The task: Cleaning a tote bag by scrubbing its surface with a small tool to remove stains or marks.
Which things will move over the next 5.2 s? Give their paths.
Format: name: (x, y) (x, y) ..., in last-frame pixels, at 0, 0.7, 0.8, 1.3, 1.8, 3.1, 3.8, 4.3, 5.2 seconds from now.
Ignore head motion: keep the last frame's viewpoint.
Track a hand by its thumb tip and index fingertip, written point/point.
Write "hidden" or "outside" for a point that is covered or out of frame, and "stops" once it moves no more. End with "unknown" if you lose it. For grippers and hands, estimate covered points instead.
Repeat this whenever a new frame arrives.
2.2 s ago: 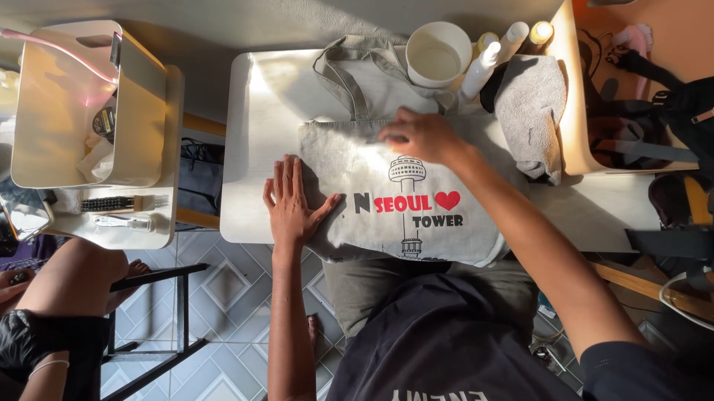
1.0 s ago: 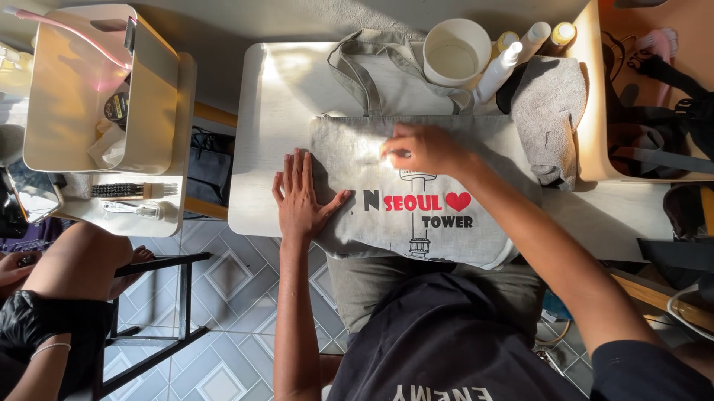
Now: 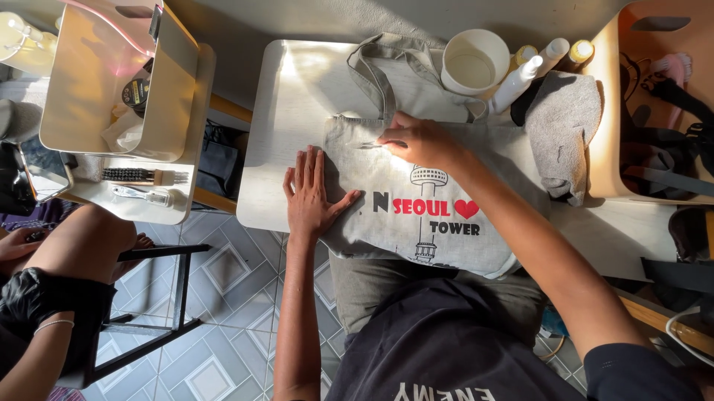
small white scrubbing brush: (378, 144) (369, 124) (370, 134) (348, 122) (349, 121) (361, 152) (358, 164) (362, 157) (398, 161)
left hand: (362, 193)/(321, 152) (362, 193)/(320, 153) (362, 193)/(320, 152) (362, 193)/(321, 153) (362, 195)/(318, 159) (338, 182)/(304, 171) (350, 187)/(296, 165) stops
right hand: (390, 144)/(388, 142) (382, 136)/(379, 135) (378, 140)/(373, 139) (356, 132)/(356, 133) (360, 132)/(359, 133) (367, 161)/(363, 156) (367, 170)/(364, 168) (367, 164)/(362, 161) (409, 162)/(402, 157)

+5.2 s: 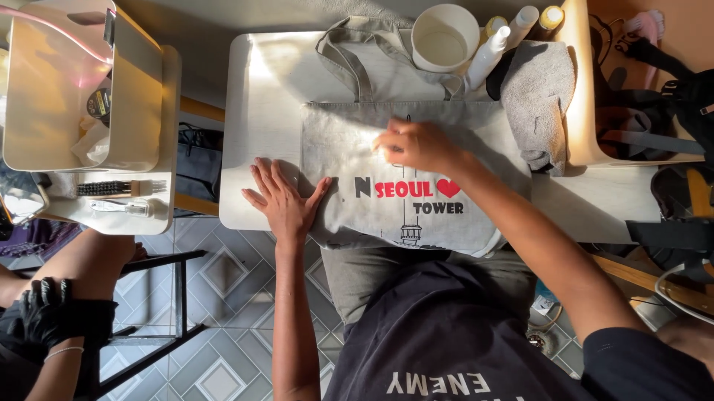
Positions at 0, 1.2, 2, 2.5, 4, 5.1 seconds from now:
small white scrubbing brush: (377, 148) (342, 162) (329, 114) (335, 151) (346, 163) (359, 133)
right hand: (388, 148)/(380, 144) (349, 159)/(345, 155) (340, 121)/(335, 118) (344, 152)/(340, 151) (355, 161)/(349, 159) (369, 141)/(363, 136)

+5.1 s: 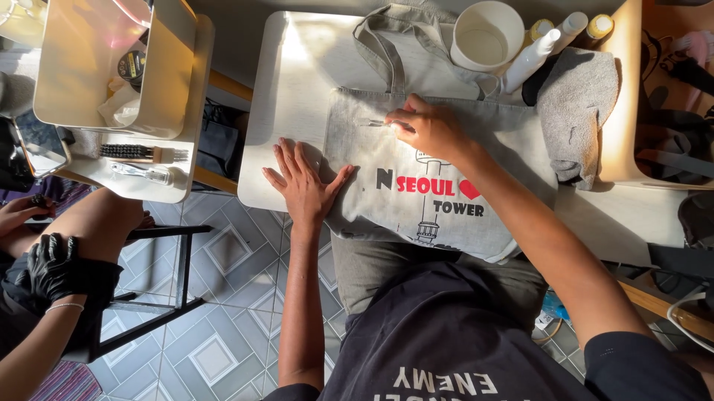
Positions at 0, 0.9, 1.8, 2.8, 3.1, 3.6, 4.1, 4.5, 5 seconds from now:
small white scrubbing brush: (387, 124) (380, 111) (392, 124) (394, 158) (404, 121) (409, 117) (399, 113) (388, 103) (368, 104)
right hand: (396, 132)/(391, 126) (388, 121)/(381, 115) (402, 130)/(397, 124) (406, 156)/(402, 154) (416, 126)/(411, 122) (418, 122)/(413, 117) (409, 121)/(402, 116) (394, 111)/(390, 107) (376, 112)/(374, 109)

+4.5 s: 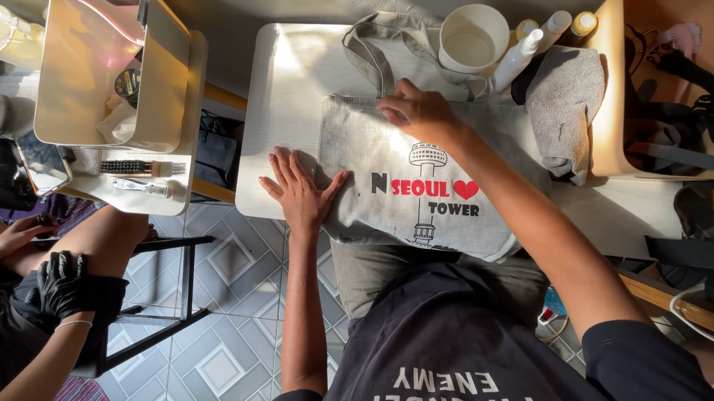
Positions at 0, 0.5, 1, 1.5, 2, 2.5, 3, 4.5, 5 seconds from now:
small white scrubbing brush: (379, 108) (359, 110) (344, 102) (346, 125) (346, 134) (358, 136) (374, 155) (471, 45) (429, 95)
right hand: (386, 116)/(381, 112) (368, 118)/(365, 115) (354, 111)/(357, 112) (352, 132)/(348, 128) (354, 141)/(350, 136) (365, 144)/(360, 139) (385, 156)/(380, 153) (485, 54)/(486, 43) (502, 69)/(492, 69)

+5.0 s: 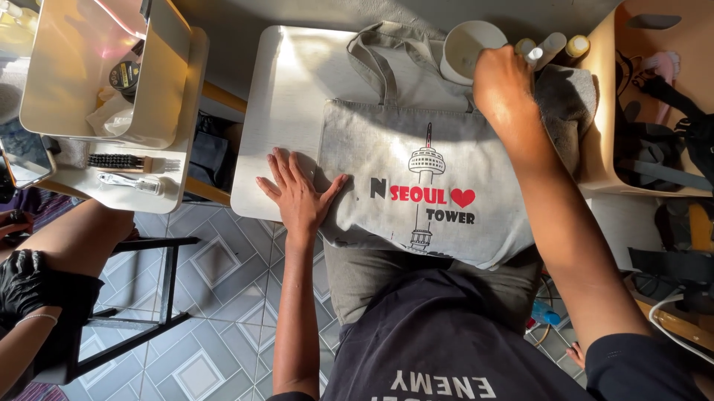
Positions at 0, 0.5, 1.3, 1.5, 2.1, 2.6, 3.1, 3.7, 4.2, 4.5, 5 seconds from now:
small white scrubbing brush: (430, 103) (385, 154) (359, 135) (349, 167) (356, 130) (351, 126) (355, 135) (360, 161) (371, 137) (361, 165) (374, 144)
right hand: (500, 82)/(490, 82) (394, 155)/(388, 150) (364, 145)/(361, 142) (360, 165)/(359, 163) (361, 138)/(360, 134) (356, 135)/(355, 131) (360, 147)/(359, 143) (368, 161)/(369, 158) (377, 146)/(377, 143) (373, 166)/(372, 165) (381, 151)/(381, 149)

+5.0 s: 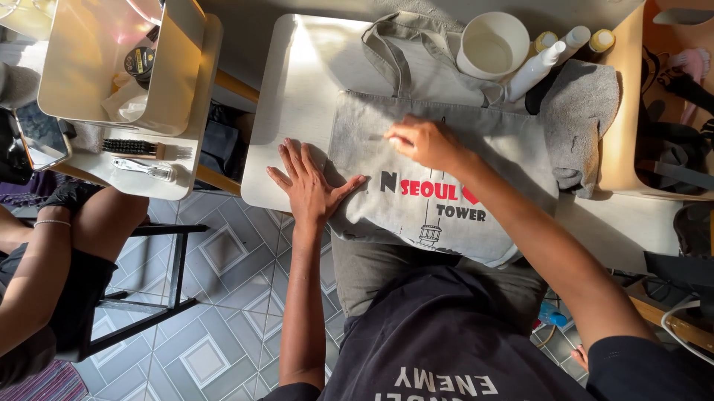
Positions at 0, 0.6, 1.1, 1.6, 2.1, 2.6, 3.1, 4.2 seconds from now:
small white scrubbing brush: (387, 138) (381, 161) (369, 154) (368, 110) (372, 96) (373, 114) (378, 112) (370, 120)
right hand: (394, 146)/(394, 144) (390, 163)/(389, 160) (374, 156)/(376, 154) (373, 115)/(374, 114) (376, 109)/(378, 108) (378, 121)/(382, 118) (384, 116)/(386, 113) (375, 135)/(373, 130)

